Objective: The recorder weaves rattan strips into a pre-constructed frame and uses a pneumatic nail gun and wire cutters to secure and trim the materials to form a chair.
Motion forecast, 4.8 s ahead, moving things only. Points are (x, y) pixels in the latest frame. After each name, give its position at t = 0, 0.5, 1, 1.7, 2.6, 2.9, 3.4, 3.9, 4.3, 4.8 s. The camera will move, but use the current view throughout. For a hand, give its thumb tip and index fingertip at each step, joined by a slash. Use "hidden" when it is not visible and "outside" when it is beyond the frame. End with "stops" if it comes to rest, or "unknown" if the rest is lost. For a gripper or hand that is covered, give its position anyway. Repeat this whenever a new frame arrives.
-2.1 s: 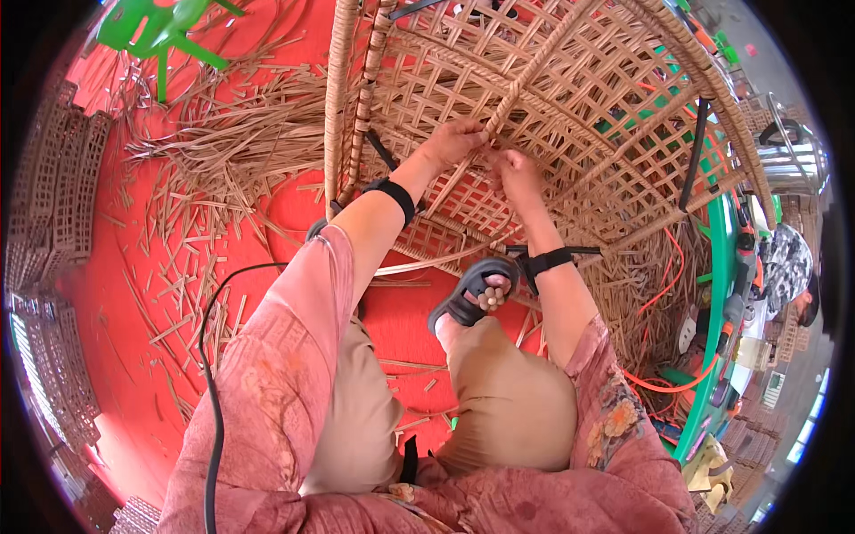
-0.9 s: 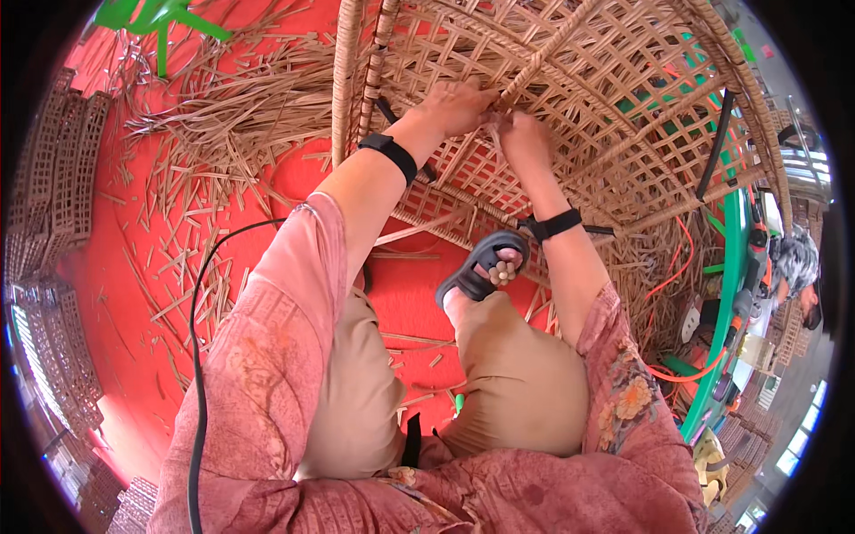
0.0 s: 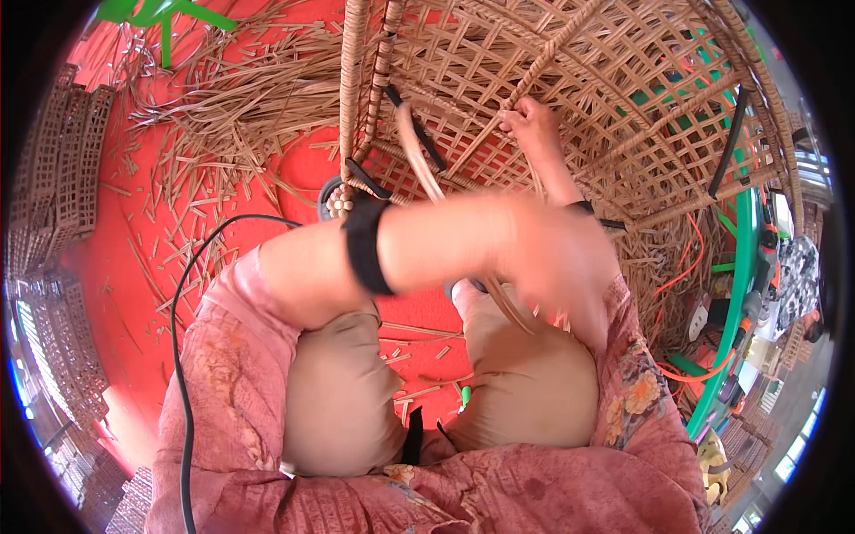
long tan rattan strip: (425, 174) (500, 235) (496, 204) (491, 240) (516, 194) (529, 228) (418, 220) (442, 217) (455, 211) (464, 165)
left hand: (557, 297)/(529, 278) (507, 106)/(499, 90) (505, 106)/(493, 104) (502, 105)/(493, 95) (542, 336)/(526, 324) (508, 128)/(494, 118) (500, 113)/(493, 102) (494, 109)/(488, 96) (468, 112)/(475, 99) (505, 247)/(490, 236)
right hand: (495, 114)/(499, 117) (507, 114)/(502, 111) (502, 113)/(503, 114) (487, 113)/(501, 94) (489, 118)/(493, 109) (494, 119)/(491, 110) (504, 121)/(505, 116) (488, 114)/(491, 101) (479, 115)/(485, 95) (479, 117)/(488, 111)

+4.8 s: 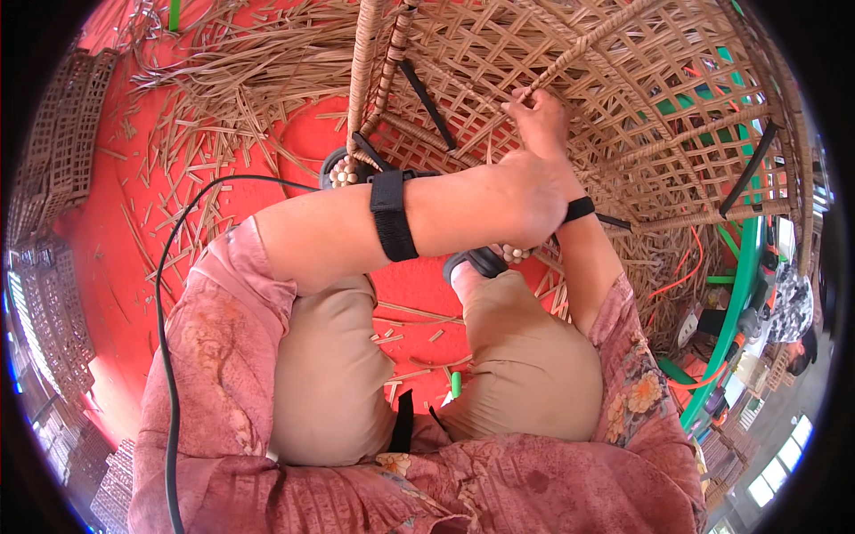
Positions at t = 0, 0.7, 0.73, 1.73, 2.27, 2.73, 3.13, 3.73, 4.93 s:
long tan rattan strip: (490, 150) (457, 177) (455, 174) (460, 172) (430, 156) (523, 192) (449, 177) (443, 208) (463, 201)
left hand: (526, 239)/(511, 225) (514, 106)/(506, 88) (516, 105)/(508, 87) (508, 100)/(504, 89) (476, 179)/(479, 174) (539, 359)/(523, 341) (510, 115)/(495, 98) (516, 111)/(506, 99) (491, 104)/(495, 96)
right hand: (509, 103)/(518, 98) (522, 113)/(522, 106) (522, 111)/(522, 104) (512, 107)/(519, 81) (509, 107)/(522, 102) (506, 108)/(512, 94) (521, 113)/(520, 109) (519, 113)/(530, 114) (510, 124)/(513, 96)

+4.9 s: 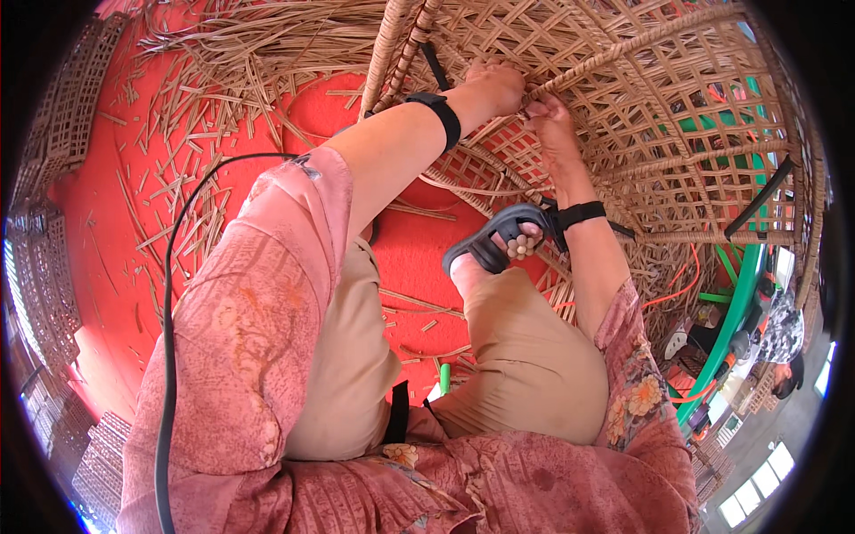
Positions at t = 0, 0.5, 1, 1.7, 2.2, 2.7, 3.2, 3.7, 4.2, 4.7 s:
long tan rattan strip: (470, 191) (441, 190) (495, 172) (474, 224) (474, 212) (479, 213) (483, 215) (497, 186) (538, 207) (452, 226)
left hand: (510, 96)/(514, 89) (508, 100)/(511, 91) (450, 263)/(447, 251) (529, 117)/(516, 115) (524, 116)/(511, 115) (491, 117)/(493, 105) (506, 125)/(501, 112) (472, 164)/(468, 149) (529, 268)/(503, 276) (516, 122)/(508, 117)
right hand: (527, 119)/(532, 91) (528, 107)/(529, 95) (517, 113)/(531, 112) (538, 112)/(539, 110) (531, 112)/(533, 114) (522, 119)/(513, 98) (526, 124)/(515, 97) (530, 115)/(534, 106) (522, 130)/(522, 130) (523, 136)/(523, 136)

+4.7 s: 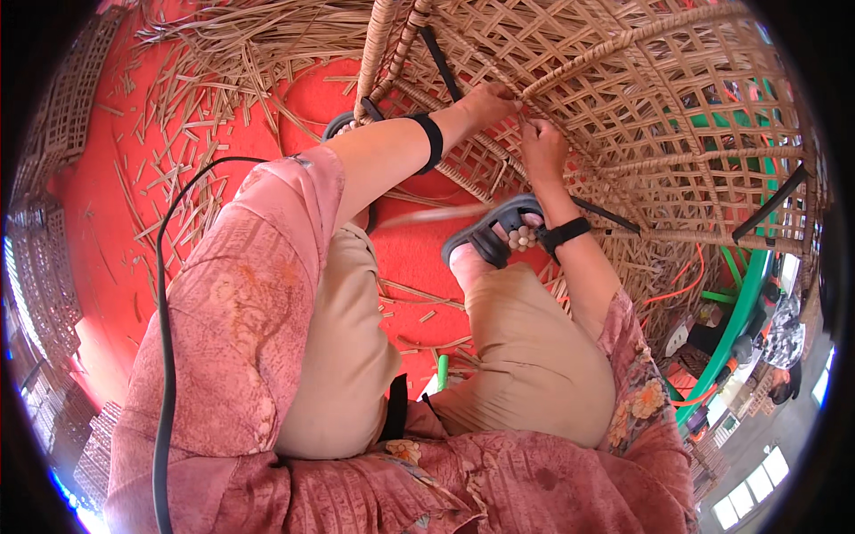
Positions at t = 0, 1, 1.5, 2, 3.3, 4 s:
long tan rattan strip: (448, 212) (437, 198) (451, 183) (497, 176) (443, 181) (464, 163)
left hand: (515, 105)/(507, 100) (522, 111)/(507, 105) (513, 104)/(521, 94) (466, 139)/(471, 135) (516, 119)/(505, 107) (501, 113)/(495, 109)
right hand: (522, 120)/(523, 120) (513, 135)/(512, 105) (516, 137)/(517, 112) (501, 110)/(503, 109) (515, 124)/(512, 121) (500, 112)/(499, 119)

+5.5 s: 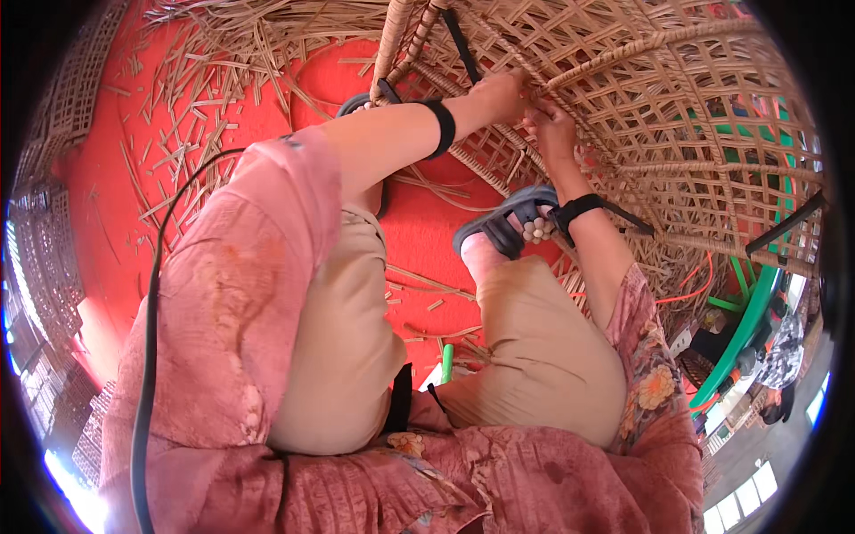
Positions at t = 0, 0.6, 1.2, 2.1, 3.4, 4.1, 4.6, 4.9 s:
long tan rattan strip: (505, 190) (511, 194) (519, 175) (482, 188) (513, 152) (520, 164) (542, 179) (502, 190)
left hand: (528, 106)/(524, 90) (533, 103)/(529, 98) (502, 99)/(514, 93) (501, 111)/(494, 89) (492, 100)/(511, 91) (491, 174)/(486, 165) (518, 113)/(516, 112) (510, 111)/(517, 98)
right hand: (529, 107)/(527, 103) (530, 105)/(529, 99) (520, 115)/(526, 95) (519, 108)/(521, 107) (513, 102)/(510, 97) (508, 108)/(524, 110) (528, 112)/(530, 110) (522, 107)/(525, 104)

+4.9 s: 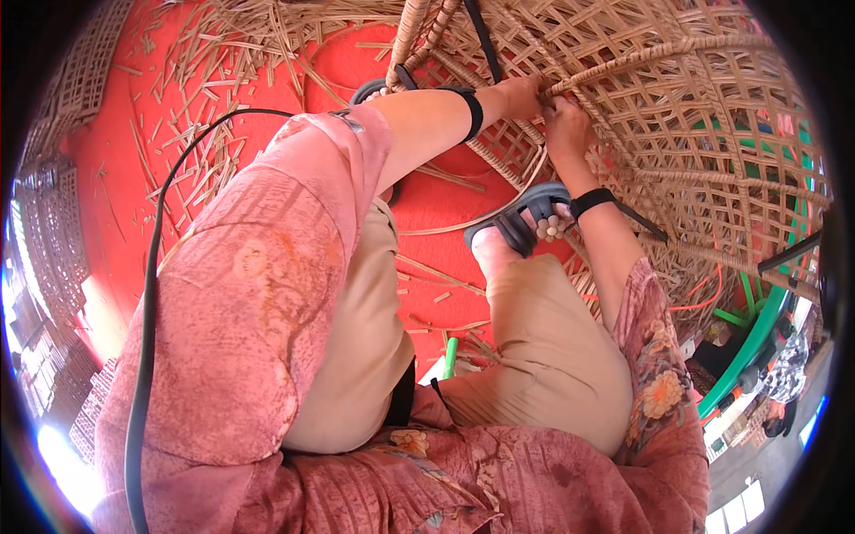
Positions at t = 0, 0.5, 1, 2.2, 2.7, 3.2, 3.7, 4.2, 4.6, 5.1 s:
long tan rattan strip: (524, 190) (517, 178) (544, 177) (546, 190) (533, 191) (542, 181) (549, 182) (548, 197) (541, 194) (534, 193)
left hand: (537, 112)/(545, 99) (525, 107)/(536, 93) (515, 120)/(523, 107) (551, 116)/(547, 100) (543, 113)/(544, 96) (547, 107)/(550, 87) (521, 130)/(527, 115) (523, 190)/(515, 176) (550, 119)/(545, 100) (542, 114)/(536, 92)

